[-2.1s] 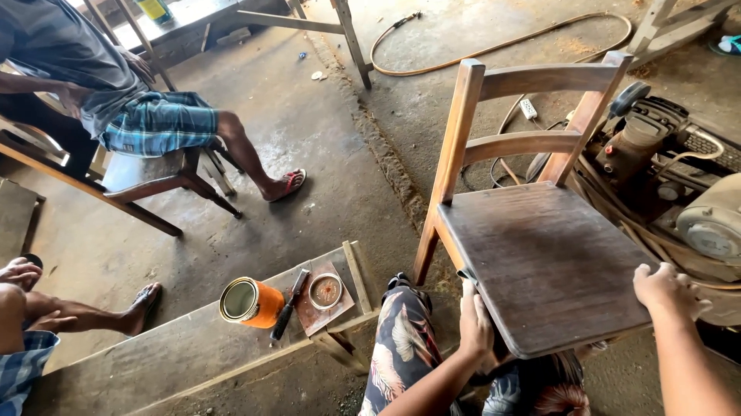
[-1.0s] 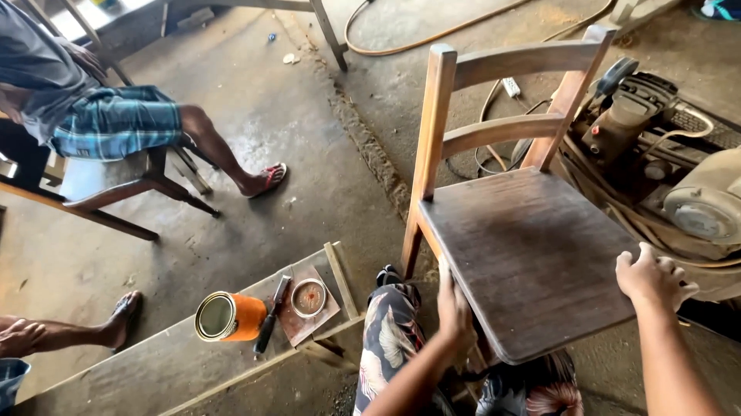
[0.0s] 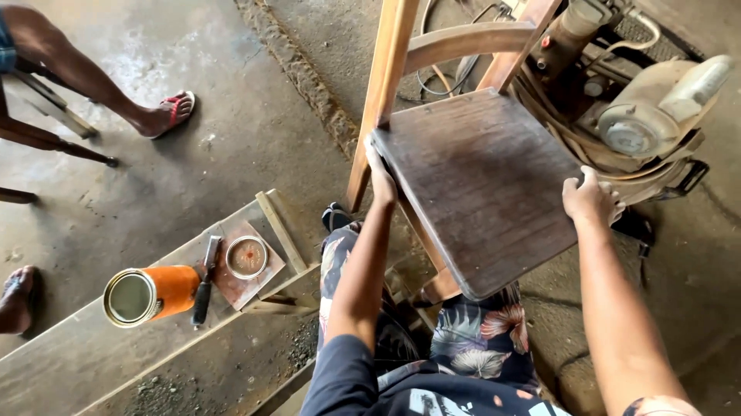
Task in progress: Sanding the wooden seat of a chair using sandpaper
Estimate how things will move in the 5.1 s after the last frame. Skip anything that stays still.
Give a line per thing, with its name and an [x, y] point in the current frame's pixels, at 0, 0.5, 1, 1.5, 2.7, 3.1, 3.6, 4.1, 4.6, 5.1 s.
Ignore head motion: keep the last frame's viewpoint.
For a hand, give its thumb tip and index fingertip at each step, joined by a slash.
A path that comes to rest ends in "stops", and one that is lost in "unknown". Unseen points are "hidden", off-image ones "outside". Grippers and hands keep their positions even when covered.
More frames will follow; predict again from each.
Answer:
wooden ladder-back chair: [465, 156] [468, 154] [468, 158] [475, 166] [458, 162] [425, 161] [426, 165] [424, 173] [421, 163] [406, 135]
folded gray sandpaper: [376, 144] [382, 151] [413, 180] [457, 220] [568, 220] [497, 223] [535, 222] [533, 190] [524, 171] [490, 199]
left hand: [366, 148]/[369, 135] [372, 153]/[368, 147] [420, 243]/[414, 220] [445, 244]/[435, 214] [418, 190]/[408, 176] [368, 192]/[360, 185] [371, 200]/[360, 194] [479, 289]/[459, 242] [457, 242]/[438, 210] [402, 183]/[392, 167]
right hand: [574, 180]/[583, 167] [467, 165]/[484, 146] [454, 162]/[472, 147] [427, 227]/[422, 204] [563, 205]/[561, 195] [486, 218]/[480, 198] [527, 207]/[551, 197] [528, 174]/[558, 171] [437, 181]/[448, 178] [479, 187]/[511, 179]

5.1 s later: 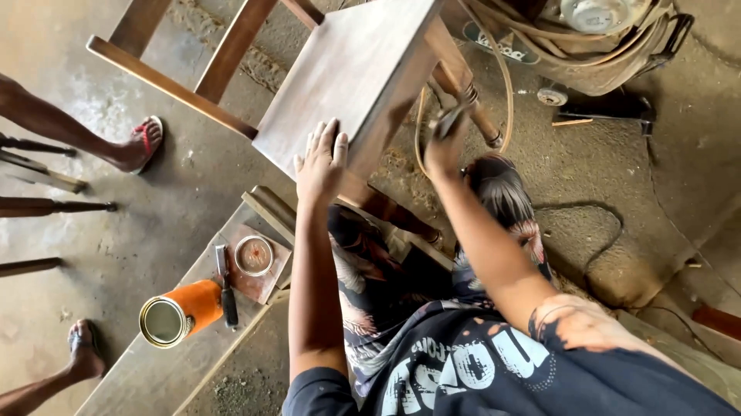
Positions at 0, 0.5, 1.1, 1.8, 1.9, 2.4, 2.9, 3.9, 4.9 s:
wooden ladder-back chair: [333, 83] [329, 83] [306, 88] [319, 91] [326, 92] [346, 93] [334, 96] [341, 97] [340, 93]
folded gray sandpaper: [449, 120] [412, 106] [396, 132] [424, 122] [410, 154] hidden hidden hidden hidden
left hand: [345, 133]/[335, 120] [355, 144]/[343, 128] [355, 138]/[343, 123] [372, 154]/[358, 136] [378, 156]/[365, 136] [366, 150]/[359, 149] [359, 148]/[350, 148] [377, 155]/[361, 153] [369, 148]/[354, 145]
right hand: [435, 112]/[463, 94] [397, 120]/[410, 85] [389, 160]/[399, 114] [414, 122]/[424, 106] [392, 156]/[414, 122] [387, 219]/[388, 197] [398, 182]/[395, 175] [431, 126]/[446, 97] [382, 226]/[381, 193]

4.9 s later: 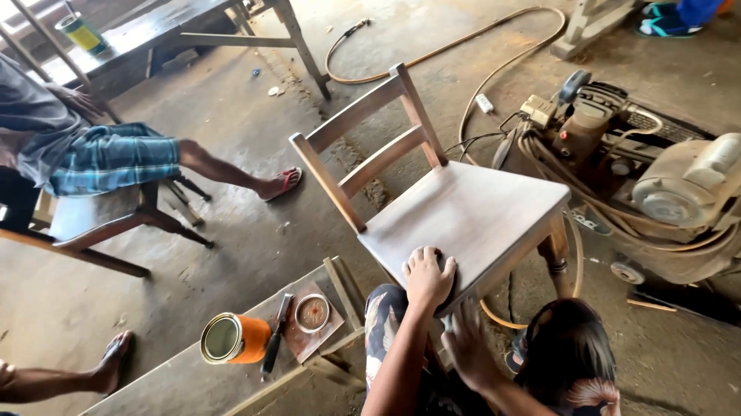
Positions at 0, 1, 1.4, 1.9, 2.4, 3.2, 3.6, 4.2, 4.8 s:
wooden ladder-back chair: [442, 210] [439, 211] [442, 209] [434, 213] [425, 212] [428, 214] [432, 211] [409, 246] [424, 210]
folded gray sandpaper: hidden hidden hidden [452, 324] [459, 315] [461, 324] [463, 328] [465, 341] [440, 323]
left hand: [453, 259]/[439, 254] [455, 259]/[440, 250] [452, 260]/[443, 256] [471, 281]/[453, 250] [463, 271]/[448, 241] [471, 278]/[453, 250] [472, 277]/[455, 251] [459, 268]/[444, 247] [449, 261]/[433, 240]
right hand: [444, 334]/[451, 303] [520, 238]/[537, 218] [444, 317]/[466, 291] [431, 342]/[464, 309] [449, 325]/[465, 300] [453, 338]/[472, 308] [455, 338]/[467, 313] [461, 340]/[456, 327] [429, 325]/[447, 304]

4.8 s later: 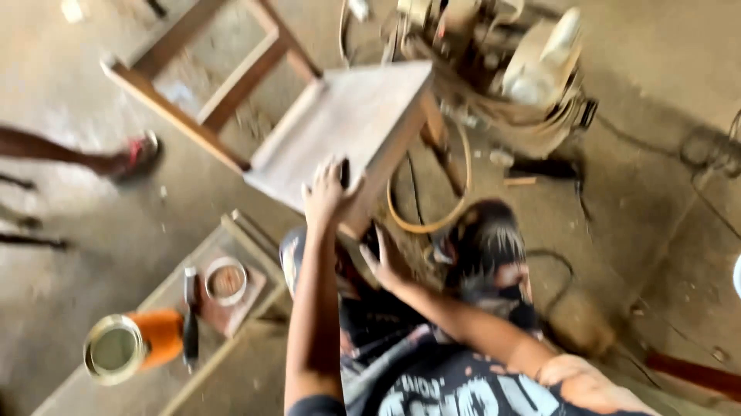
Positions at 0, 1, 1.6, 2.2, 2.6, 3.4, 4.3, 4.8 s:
wooden ladder-back chair: [326, 125] [323, 119] [326, 127] [304, 175] [300, 176] [296, 179] [315, 164] [322, 136]
folded gray sandpaper: [370, 240] [381, 248] [382, 255] [392, 275] [398, 277] [399, 280] [362, 241] [368, 238]
right hand: [360, 246]/[373, 220] [364, 254]/[384, 247] [387, 259]/[381, 257] [394, 256]/[387, 266] [390, 285]/[404, 277] [409, 270]/[402, 278] [366, 244]/[368, 225] [360, 242]/[372, 230]

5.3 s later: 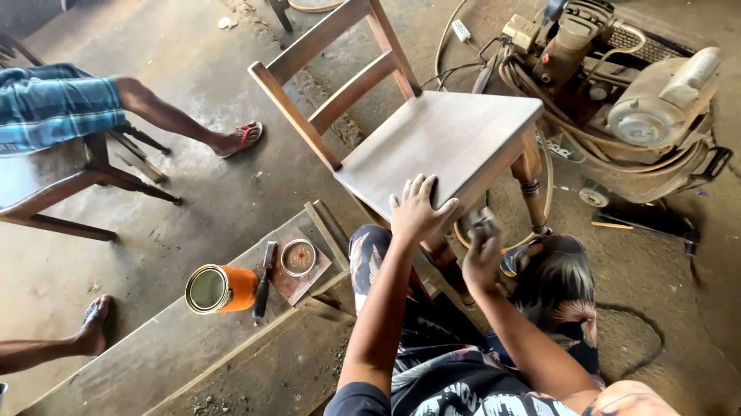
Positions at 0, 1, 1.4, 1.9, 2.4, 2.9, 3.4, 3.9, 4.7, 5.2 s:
wooden ladder-back chair: [419, 141] [428, 144] [427, 143] [424, 141] [435, 142] [429, 144] [430, 144] [428, 142] [415, 133] [416, 128]
folded gray sandpaper: [478, 222] hidden hidden hidden hidden hidden [493, 212] [522, 190] [469, 195] [426, 211]
left hand: [458, 200]/[436, 176] [465, 203]/[449, 185] [461, 198]/[444, 180] [453, 190]/[438, 172] [456, 196]/[442, 178] [463, 205]/[446, 183] [462, 202]/[449, 182] [458, 208]/[449, 187] [426, 178]/[423, 172] [419, 165]/[410, 159]
right hand: [475, 227]/[482, 219] [452, 232]/[452, 224] [463, 215]/[467, 202] [460, 213]/[474, 193] [497, 179]/[505, 167] [482, 227]/[482, 215] [495, 201]/[497, 187] [516, 182]/[525, 175] [466, 202]/[487, 161] [420, 211]/[444, 177]

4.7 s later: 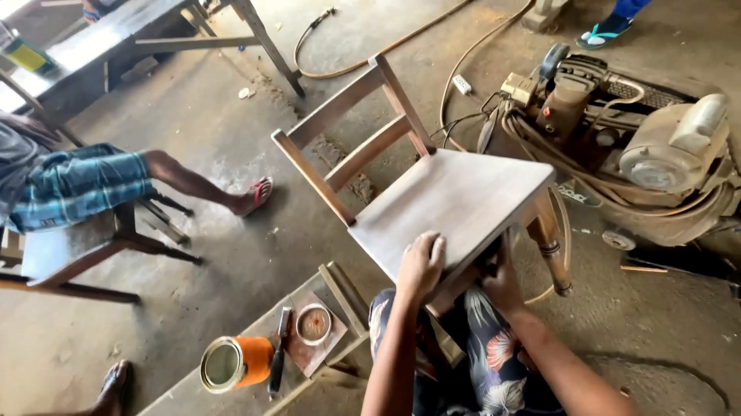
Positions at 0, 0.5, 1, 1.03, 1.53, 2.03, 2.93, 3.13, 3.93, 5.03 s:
wooden ladder-back chair: [431, 196] [430, 190] [426, 192] [427, 191] [435, 198] [450, 208] [456, 206] [460, 207] [455, 201] [457, 207]
folded gray sandpaper: [491, 254] [448, 273] [458, 256] [464, 247] [486, 255] [506, 262] [552, 242] [536, 246] stops
left hand: [445, 241]/[442, 233] [437, 227]/[426, 219] [430, 227]/[421, 219] [430, 227]/[421, 219] [449, 243]/[436, 231] [463, 257]/[449, 240] stops
right hand: [489, 262]/[506, 219] [442, 274]/[463, 237] [456, 252]/[469, 223] [462, 245]/[477, 216] [489, 255]/[511, 218] [507, 252]/[507, 234] [538, 243]/[543, 226] [526, 249]/[548, 242] [548, 245]/[552, 237] [541, 244]/[551, 233]

